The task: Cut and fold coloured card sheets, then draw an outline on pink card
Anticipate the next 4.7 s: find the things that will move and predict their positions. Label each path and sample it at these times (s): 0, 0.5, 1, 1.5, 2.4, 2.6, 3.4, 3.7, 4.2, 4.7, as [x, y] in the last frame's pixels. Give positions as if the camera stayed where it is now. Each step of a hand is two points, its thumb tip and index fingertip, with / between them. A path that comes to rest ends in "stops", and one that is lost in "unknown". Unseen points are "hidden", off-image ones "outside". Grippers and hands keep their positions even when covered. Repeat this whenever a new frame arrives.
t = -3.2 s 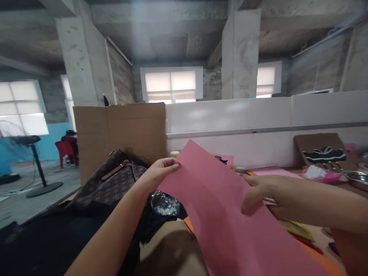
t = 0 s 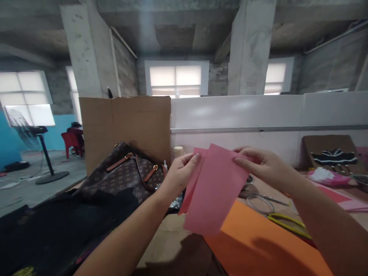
pink card sheet: [213, 190] [212, 196] [213, 197] [213, 199] [215, 202] stops
left hand: [204, 154]/[208, 160] [203, 154]/[209, 163] [207, 157]/[213, 163] [207, 158]/[212, 166] [210, 159]/[215, 165] [211, 159]/[216, 164] [209, 158]/[214, 166] [209, 159]/[214, 166] [212, 159]/[216, 164] [213, 160]/[215, 165]
right hand: [234, 159]/[238, 167] [225, 163]/[231, 169] [223, 165]/[230, 171] [223, 163]/[229, 171] [225, 166]/[232, 173] stops

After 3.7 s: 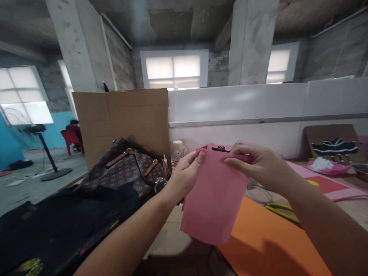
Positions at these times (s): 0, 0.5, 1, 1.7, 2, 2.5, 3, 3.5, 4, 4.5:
pink card sheet: [214, 195] [213, 196] [213, 195] [214, 195] [214, 196] [214, 197] [215, 197] [215, 184] [213, 181] [214, 181]
left hand: [207, 151]/[212, 158] [210, 152]/[214, 156] [210, 153]/[213, 158] [210, 155]/[212, 161] [210, 155]/[212, 162] [210, 154]/[212, 162] [210, 154]/[212, 162] [196, 144]/[201, 149] [196, 143]/[201, 147] [196, 144]/[203, 146]
right hand: [224, 159]/[231, 166] [223, 160]/[231, 167] [223, 160]/[230, 166] [224, 160]/[229, 167] [225, 160]/[229, 167] [225, 160]/[229, 167] [224, 159]/[229, 167] [220, 155]/[218, 144] [218, 153]/[217, 153] [218, 153]/[218, 153]

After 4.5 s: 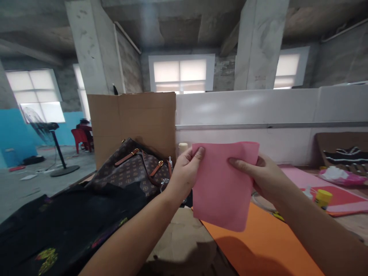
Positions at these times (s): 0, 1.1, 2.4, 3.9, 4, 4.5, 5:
pink card sheet: [223, 185] [224, 187] [232, 202] [228, 200] [228, 201] [233, 173] [232, 178]
left hand: [207, 147]/[212, 149] [206, 149]/[207, 143] [199, 156]/[209, 146] [210, 154]/[221, 156] [211, 155]/[219, 159] [211, 151]/[215, 146] [211, 153]/[215, 147]
right hand: [228, 157]/[226, 156] [228, 157]/[227, 158] [234, 158]/[226, 156] [230, 161]/[222, 157] [230, 161]/[221, 157] [239, 150]/[239, 151] [238, 151]/[238, 151]

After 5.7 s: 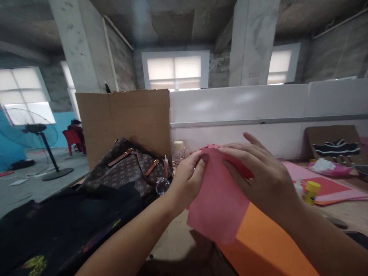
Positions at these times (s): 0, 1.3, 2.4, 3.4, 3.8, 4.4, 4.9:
pink card sheet: [219, 195] [216, 184] [217, 198] [211, 172] [211, 173] [215, 181] [215, 183]
left hand: [207, 155]/[215, 158] [199, 151]/[207, 159] [209, 159]/[213, 170] [184, 147]/[192, 149] [184, 143]/[191, 145] [192, 144]/[200, 145] [193, 144]/[201, 145]
right hand: [227, 162]/[220, 151] [231, 158]/[239, 149] [228, 162]/[227, 166] [228, 152]/[222, 144] [221, 155]/[217, 150] [220, 153]/[218, 153] [221, 153]/[218, 153]

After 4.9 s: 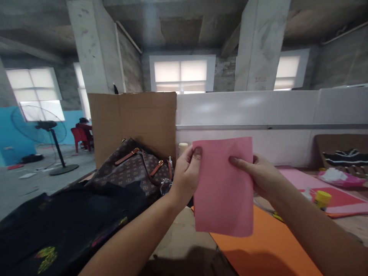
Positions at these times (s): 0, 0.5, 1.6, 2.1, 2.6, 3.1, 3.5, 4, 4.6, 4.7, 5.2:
pink card sheet: [223, 186] [224, 189] [233, 185] [232, 184] [234, 190] [237, 192] [236, 194] [234, 190] [229, 178] [228, 179] [214, 235]
left hand: [203, 146]/[210, 148] [206, 147]/[211, 149] [206, 149]/[212, 147] [209, 149]/[212, 146] [207, 150]/[210, 136] [206, 160]/[213, 143] [206, 160]/[212, 145] [207, 159]/[212, 146] [214, 155]/[214, 167] [212, 154]/[212, 166] [203, 187]/[201, 199]
right hand: [229, 157]/[225, 157] [230, 156]/[225, 157] [239, 150]/[232, 150] [238, 152]/[233, 151] [237, 154]/[228, 152] [236, 157]/[228, 154] [235, 158]/[226, 155] [233, 159]/[227, 157] [234, 153]/[233, 153] [233, 154]/[233, 153] [234, 183]/[229, 180]

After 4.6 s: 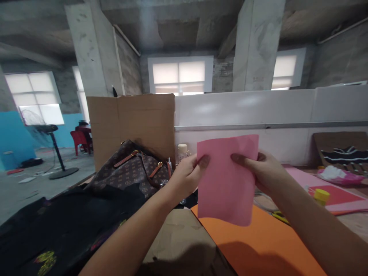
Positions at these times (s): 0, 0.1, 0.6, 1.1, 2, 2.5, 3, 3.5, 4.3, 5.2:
pink card sheet: [226, 179] [225, 179] [213, 236] [208, 274] [209, 259] [208, 271] [207, 270] [211, 273] outside [204, 254]
left hand: [211, 155]/[212, 167] [208, 155]/[210, 167] [202, 187]/[200, 200] [202, 217]/[200, 224] [202, 211]/[200, 224] [205, 217]/[201, 228] [202, 208]/[197, 225] [203, 207]/[203, 216] [203, 211]/[204, 213] [203, 218]/[195, 225]
right hand: [230, 154]/[231, 153] [230, 154]/[230, 153] [232, 183]/[228, 180] outside/[214, 273] outside [214, 212]/[208, 199] [210, 209]/[212, 220] [208, 211]/[209, 221] [210, 211]/[207, 217] [214, 199]/[213, 206]

